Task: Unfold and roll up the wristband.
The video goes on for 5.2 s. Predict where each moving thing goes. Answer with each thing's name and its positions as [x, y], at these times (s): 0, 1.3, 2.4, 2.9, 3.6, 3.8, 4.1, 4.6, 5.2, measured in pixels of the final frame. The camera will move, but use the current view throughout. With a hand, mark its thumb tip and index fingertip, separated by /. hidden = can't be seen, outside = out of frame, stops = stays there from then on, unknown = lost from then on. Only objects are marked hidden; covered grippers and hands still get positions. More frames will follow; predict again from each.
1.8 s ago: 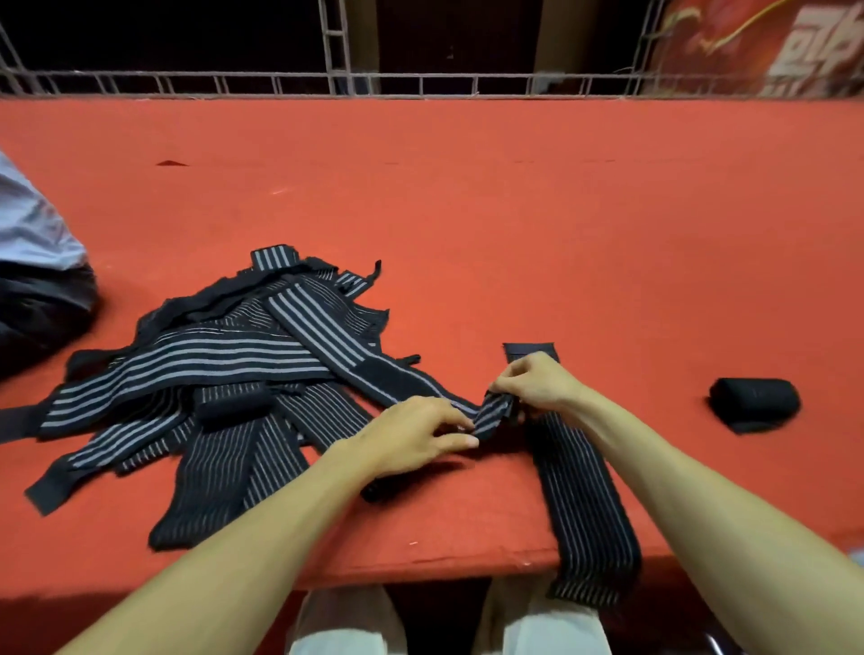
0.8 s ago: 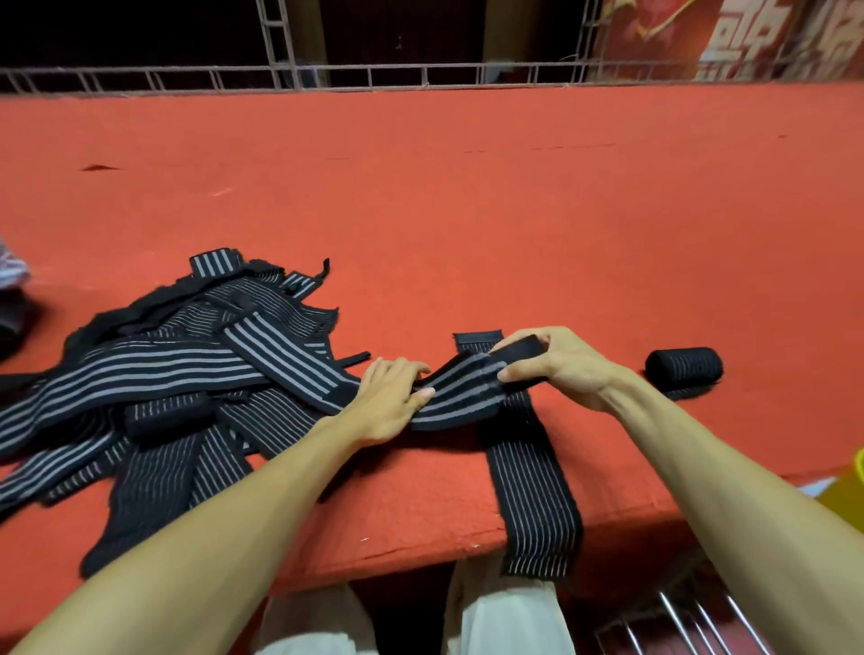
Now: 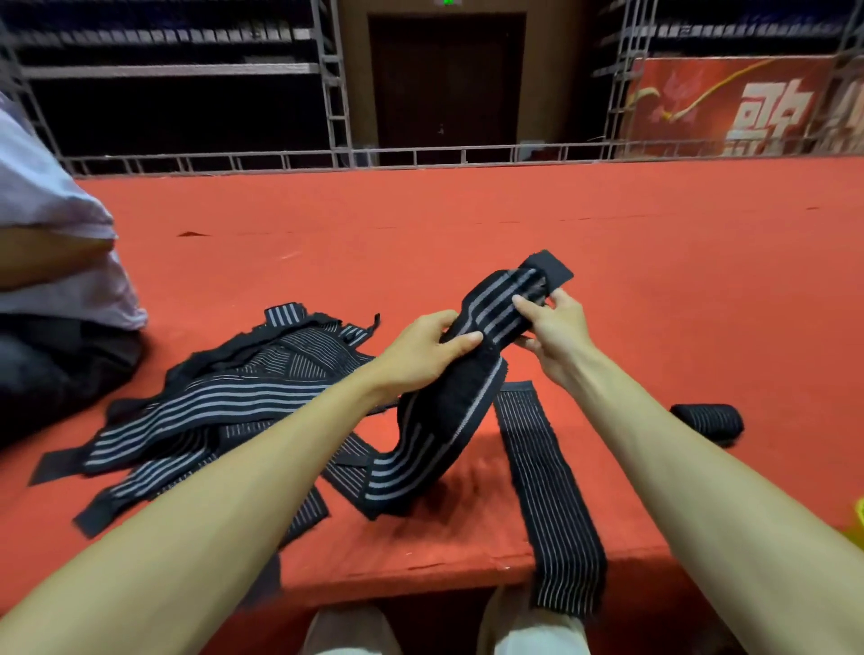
black wristband with wide gray stripes: [452, 398] [448, 440] [425, 447] [424, 450] [430, 454] stops
black wristband with wide gray stripes: [203, 409] [203, 409] [203, 409] [203, 409] [217, 403] [206, 410] [206, 404] [332, 390] [412, 457]
left hand: [481, 331]/[475, 341] [416, 394]/[413, 395] [411, 466]/[400, 454] [406, 486]/[386, 468] [298, 425]/[296, 388] [297, 413]/[293, 393] [278, 399]/[283, 390] [299, 387]/[297, 381] [380, 430]/[385, 404]
right hand: [513, 300]/[518, 290] [441, 351]/[440, 336] [445, 469]/[457, 469] [439, 481]/[454, 476] [327, 426]/[333, 382] [330, 412]/[325, 386] [336, 376]/[323, 380] [406, 368]/[413, 374] [464, 449]/[469, 449]

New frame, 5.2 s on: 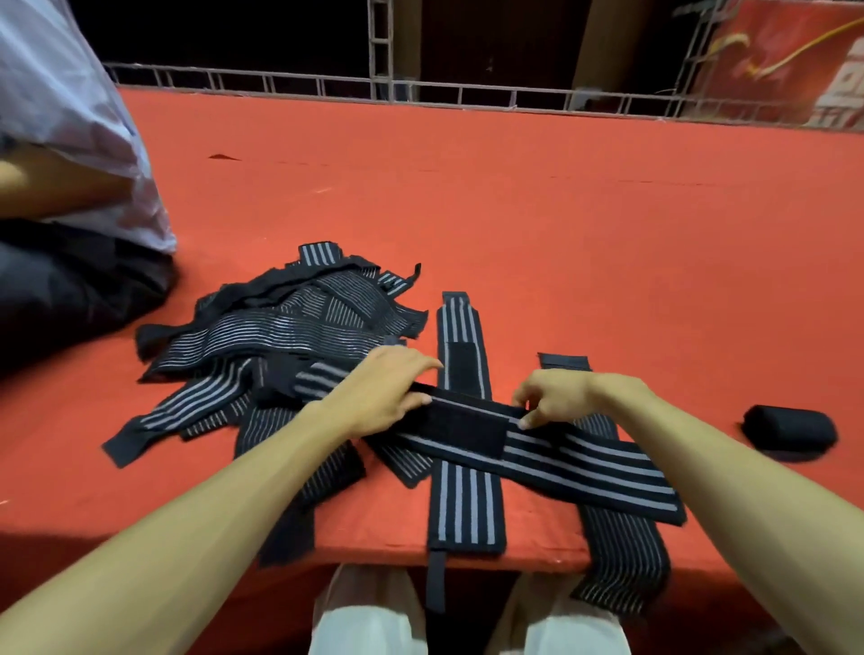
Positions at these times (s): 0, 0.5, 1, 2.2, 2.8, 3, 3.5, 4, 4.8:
black wristband with wide gray stripes: [466, 429] [456, 437] [456, 431] [489, 443] [502, 385] [570, 365] [642, 309] [537, 406] [524, 427]
left hand: [430, 395]/[437, 367] [319, 395]/[308, 372] [333, 388]/[305, 348] [292, 402]/[296, 348] [512, 409]/[495, 375] [561, 410]/[557, 391] [648, 299]/[655, 290] [542, 387]/[542, 387] [516, 386]/[498, 364]
right hand: [518, 425]/[525, 427] [367, 397]/[379, 383] [368, 375]/[373, 375] [330, 379]/[349, 378] [494, 256]/[496, 246] [618, 206]/[624, 201] [725, 157]/[723, 186] [551, 284]/[558, 276] [524, 332]/[529, 319]

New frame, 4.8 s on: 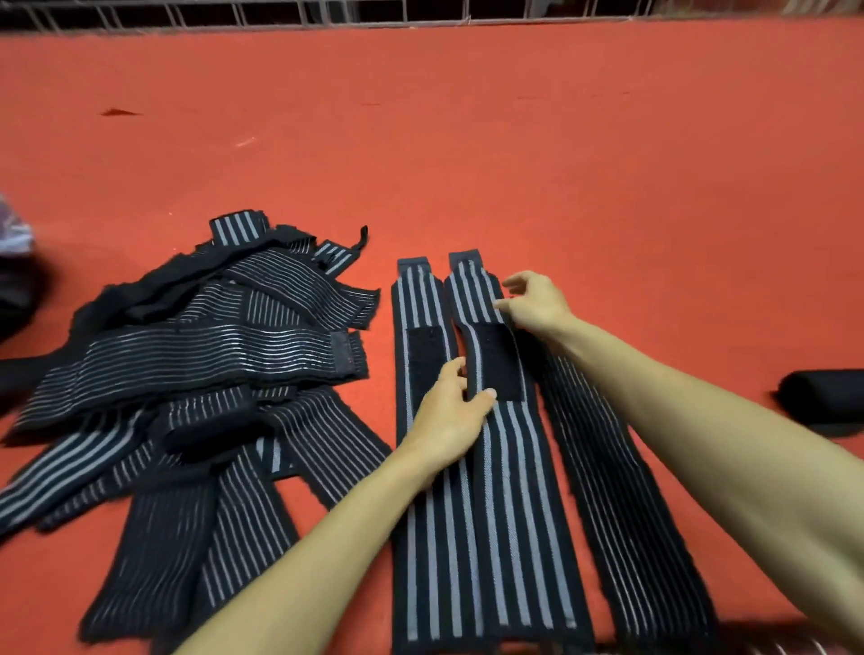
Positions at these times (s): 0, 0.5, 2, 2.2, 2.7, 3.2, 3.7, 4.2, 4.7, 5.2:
black wristband with wide gray stripes: [432, 486] [432, 486] [432, 486] [432, 486] [432, 486] [432, 486] [432, 486] [432, 486] [394, 375] hidden
black wristband with wide gray stripes: [506, 425] [508, 441] [503, 402] [504, 411] [508, 385] [483, 374] [438, 394] [443, 385] [442, 384] [444, 372]
left hand: [490, 384]/[466, 353] [425, 505]/[385, 487] [418, 331]/[430, 328] [426, 327]/[433, 328] [499, 328]/[471, 311] [464, 296]/[479, 299] [394, 322]/[390, 302] [393, 277]/[396, 277] [398, 275]/[402, 272] [416, 206]/[427, 195]
right hand: [496, 305]/[500, 287] [530, 467]/[566, 475] [490, 288]/[494, 290] [476, 265]/[482, 274] [510, 237]/[511, 231] [504, 203]/[499, 200] [425, 274]/[433, 270] [420, 273]/[429, 272] [427, 283]/[437, 280] [458, 214]/[470, 212]

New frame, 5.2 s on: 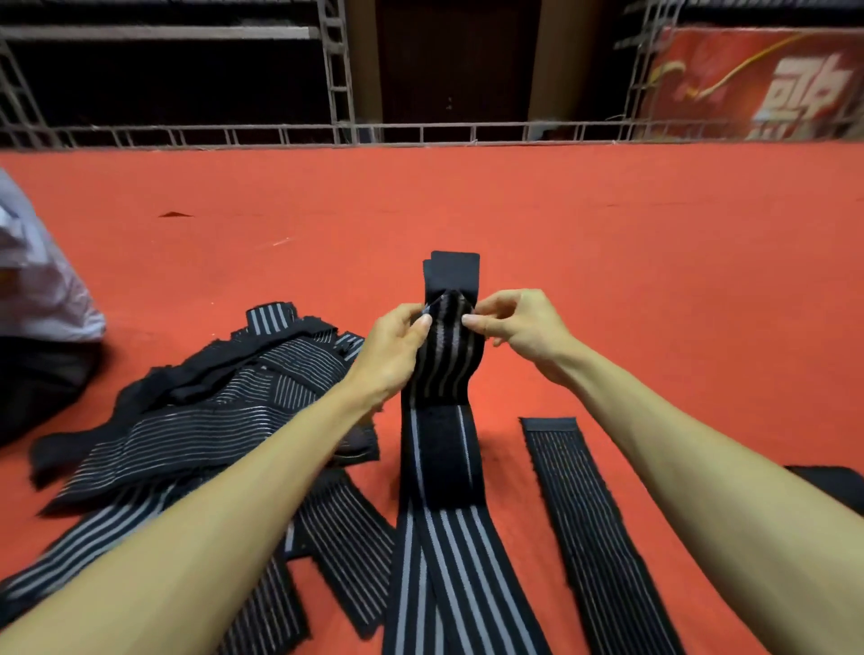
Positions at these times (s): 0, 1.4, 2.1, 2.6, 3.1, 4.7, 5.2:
black wristband with wide gray stripes: [447, 459] [480, 521] [474, 552] [475, 538] [467, 540] [462, 509] [456, 492]
left hand: [425, 315]/[435, 305] [445, 371]/[458, 359] [432, 424]/[453, 411] [456, 440]/[442, 394] [441, 444]/[448, 415] [447, 421]/[447, 415] unknown
right hand: [460, 322]/[470, 320] [486, 389]/[477, 368] [464, 426]/[461, 407] [476, 401]/[464, 396] [456, 424]/[451, 423] [471, 433]/[467, 403] [469, 403]/[455, 416]

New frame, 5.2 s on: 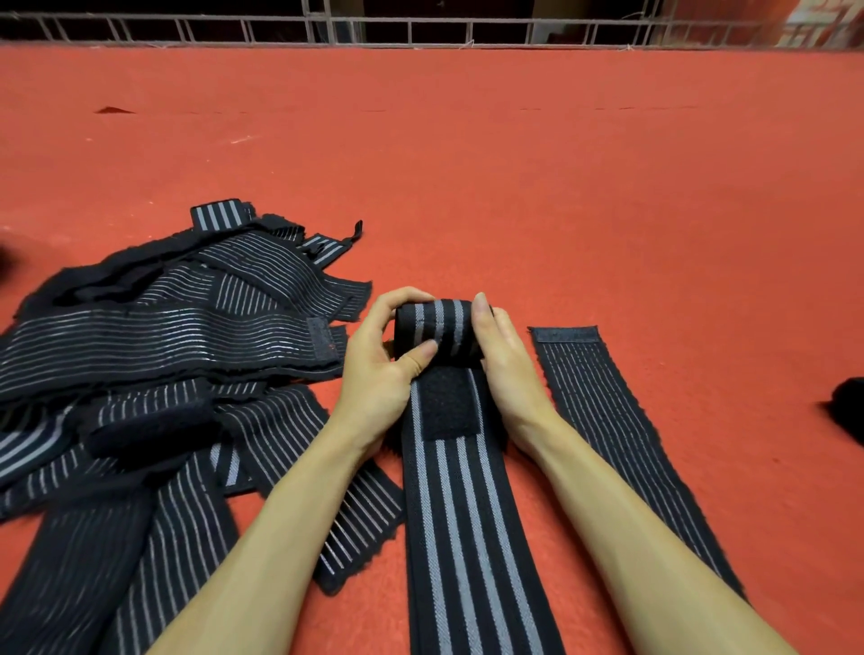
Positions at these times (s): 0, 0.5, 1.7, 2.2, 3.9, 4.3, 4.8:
black wristband with wide gray stripes: [452, 412] [460, 415] [459, 397] [442, 376] [474, 359] [849, 373] outside
right hand: [472, 296]/[452, 320] [476, 333]/[463, 308] [459, 327]/[466, 294] [447, 310]/[464, 273] [472, 325]/[470, 318] [818, 321]/[774, 334] outside

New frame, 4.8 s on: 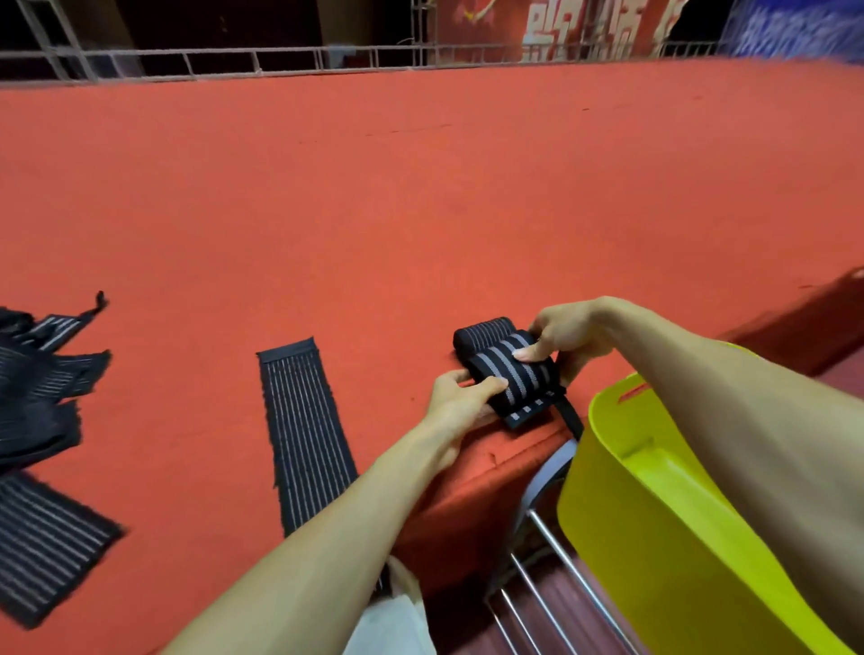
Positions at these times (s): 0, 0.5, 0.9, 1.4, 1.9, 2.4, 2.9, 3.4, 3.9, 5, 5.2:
black wristband with thin white stripes: [30, 429] [30, 429] [30, 429] [30, 429] outside outside outside [90, 460] [196, 519] [217, 532] [219, 537]
left hand: [505, 386]/[494, 377] [519, 359]/[483, 366] [368, 365]/[372, 355] outside/[16, 479] outside outside [6, 415]/[8, 402] [113, 393]/[130, 381] [176, 472]/[203, 460] [240, 438]/[242, 438] [288, 425]/[283, 426]
right hand: [515, 361]/[525, 368] [511, 349]/[525, 354] [427, 339]/[430, 324] [111, 437]/[108, 439] [37, 426]/[61, 412] [20, 406]/[6, 405] [45, 313]/outside [132, 250]/[135, 243] [181, 321]/[200, 318] [277, 332]/[285, 343] [329, 343]/[328, 353]

